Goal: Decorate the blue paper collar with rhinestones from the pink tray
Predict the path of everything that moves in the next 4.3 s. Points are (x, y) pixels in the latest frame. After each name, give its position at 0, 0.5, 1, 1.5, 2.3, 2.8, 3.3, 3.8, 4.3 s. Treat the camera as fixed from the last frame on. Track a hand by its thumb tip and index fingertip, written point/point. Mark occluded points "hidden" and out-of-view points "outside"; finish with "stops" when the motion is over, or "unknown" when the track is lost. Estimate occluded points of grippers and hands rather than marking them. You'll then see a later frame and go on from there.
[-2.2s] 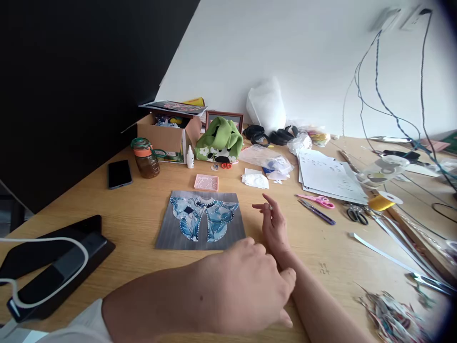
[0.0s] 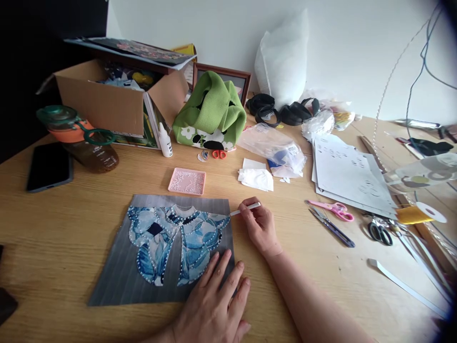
white rhinestone picker pen: (246, 209) (245, 208) (245, 208) (246, 212) (245, 212) (244, 213) (246, 213) (262, 204) (262, 232)
right hand: (241, 204)/(241, 214) (240, 203)/(240, 213) (239, 203)/(240, 212) (241, 207)/(243, 218) (239, 207)/(242, 216) (239, 209)/(241, 217) (240, 209)/(242, 218) (254, 199)/(246, 193) (254, 239)/(244, 233)

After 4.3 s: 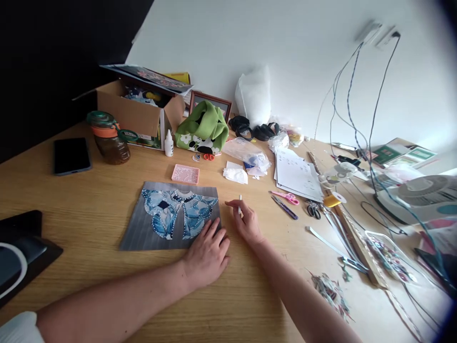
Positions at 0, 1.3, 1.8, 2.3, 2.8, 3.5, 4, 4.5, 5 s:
white rhinestone picker pen: (240, 203) (228, 198) (221, 178) (207, 168) (196, 160) (196, 158) (200, 162) (238, 176) (264, 214)
pink rhinestone tray: (186, 174) (186, 174) (186, 174) (186, 174) (186, 175) (188, 174) (192, 177) (226, 191) (247, 227)
left hand: (231, 257)/(229, 242) (234, 262)/(228, 263) (239, 275)/(232, 266) (243, 286)/(232, 273) (243, 284)/(233, 272) (238, 277)/(229, 272) (239, 277)/(228, 274) (240, 279)/(232, 273) (239, 268)/(234, 272)
right hand: (235, 208)/(229, 205) (227, 210)/(217, 200) (212, 178)/(211, 176) (196, 170)/(193, 165) (182, 183)/(184, 167) (183, 182)/(186, 166) (185, 184)/(189, 167) (219, 200)/(226, 184) (242, 235)/(247, 215)

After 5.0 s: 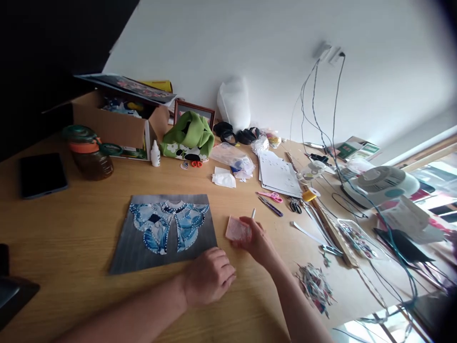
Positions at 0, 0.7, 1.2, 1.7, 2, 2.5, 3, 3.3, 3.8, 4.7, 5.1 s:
white rhinestone picker pen: (253, 215) (256, 225) (253, 229) (257, 232) (265, 234) (264, 245) (274, 264) (269, 260) (275, 262) (271, 249) (272, 255)
pink rhinestone tray: (238, 230) (239, 240) (237, 245) (236, 240) (242, 245) (241, 253) (246, 265) (243, 261) (248, 265) (245, 251) (245, 257)
left hand: (233, 271)/(230, 276) (235, 271)/(233, 276) (236, 271)/(233, 277) (233, 262)/(234, 266) (232, 260)/(235, 258) (229, 257)/(236, 252) (236, 264)/(239, 238) (234, 260)/(237, 237) (233, 258)/(239, 240) (227, 250)/(235, 233) (229, 253)/(238, 238)
right hand: (233, 237)/(237, 217) (234, 247)/(239, 225) (234, 252)/(236, 230) (238, 262)/(244, 235) (244, 267)/(249, 243) (240, 272)/(247, 246) (245, 277)/(254, 249) (240, 273)/(249, 247) (248, 282)/(254, 255) (246, 272)/(253, 246) (251, 285)/(260, 257)

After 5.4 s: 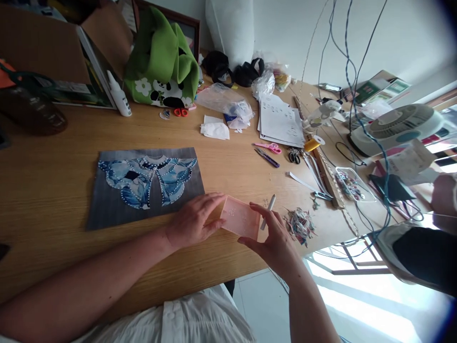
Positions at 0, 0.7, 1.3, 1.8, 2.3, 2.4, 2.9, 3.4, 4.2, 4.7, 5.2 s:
white rhinestone picker pen: (268, 212) (261, 211) (264, 220) (266, 223) (266, 221) (264, 220) (265, 227) (263, 222) (266, 225) (265, 220) (265, 219)
pink rhinestone tray: (240, 218) (236, 220) (232, 227) (234, 230) (233, 230) (232, 229) (233, 237) (229, 230) (234, 231) (232, 225) (232, 224)
left hand: (225, 219)/(229, 198) (221, 216)/(226, 199) (221, 238)/(230, 209) (225, 238)/(229, 213) (229, 241)/(232, 213) (227, 241)/(232, 212) (229, 247)/(232, 215) (229, 248)/(231, 214) (230, 241)/(233, 208) (228, 233)/(230, 207) (228, 235)/(230, 209)
right hand: (242, 235)/(252, 208) (237, 237)/(244, 209) (243, 247)/(246, 217) (247, 244)/(247, 218) (247, 248)/(248, 220) (245, 247)/(247, 220) (247, 250)/(247, 223) (245, 250)/(246, 224) (245, 246)/(247, 221) (244, 241)/(248, 218) (244, 240)/(248, 219)

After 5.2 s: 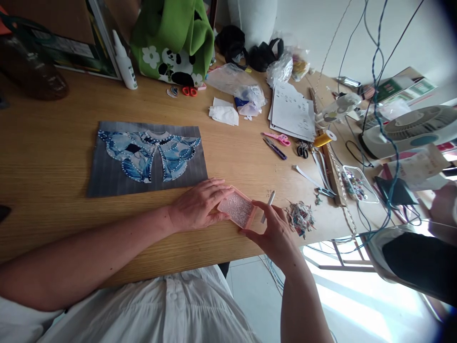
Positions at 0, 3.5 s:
white rhinestone picker pen: (268, 207) (229, 145)
pink rhinestone tray: (236, 207) (152, 109)
left hand: (231, 218)/(235, 192) (225, 227)/(212, 223)
right hand: (245, 225)/(251, 205) (217, 149)/(213, 145)

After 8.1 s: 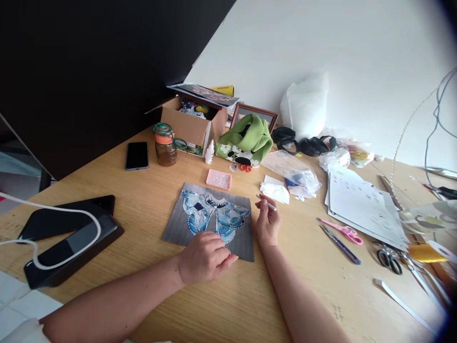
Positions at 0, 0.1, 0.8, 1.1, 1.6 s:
white rhinestone picker pen: (267, 203) (267, 203) (261, 205) (246, 172) (241, 174)
left hand: (235, 255)/(223, 262) (236, 256)/(222, 263) (229, 241)/(222, 251) (231, 241)/(230, 242) (210, 230)/(215, 221)
right hand: (264, 200)/(258, 196) (266, 200)/(259, 197) (259, 200)/(252, 200) (243, 170)/(243, 173) (240, 171)/(239, 176)

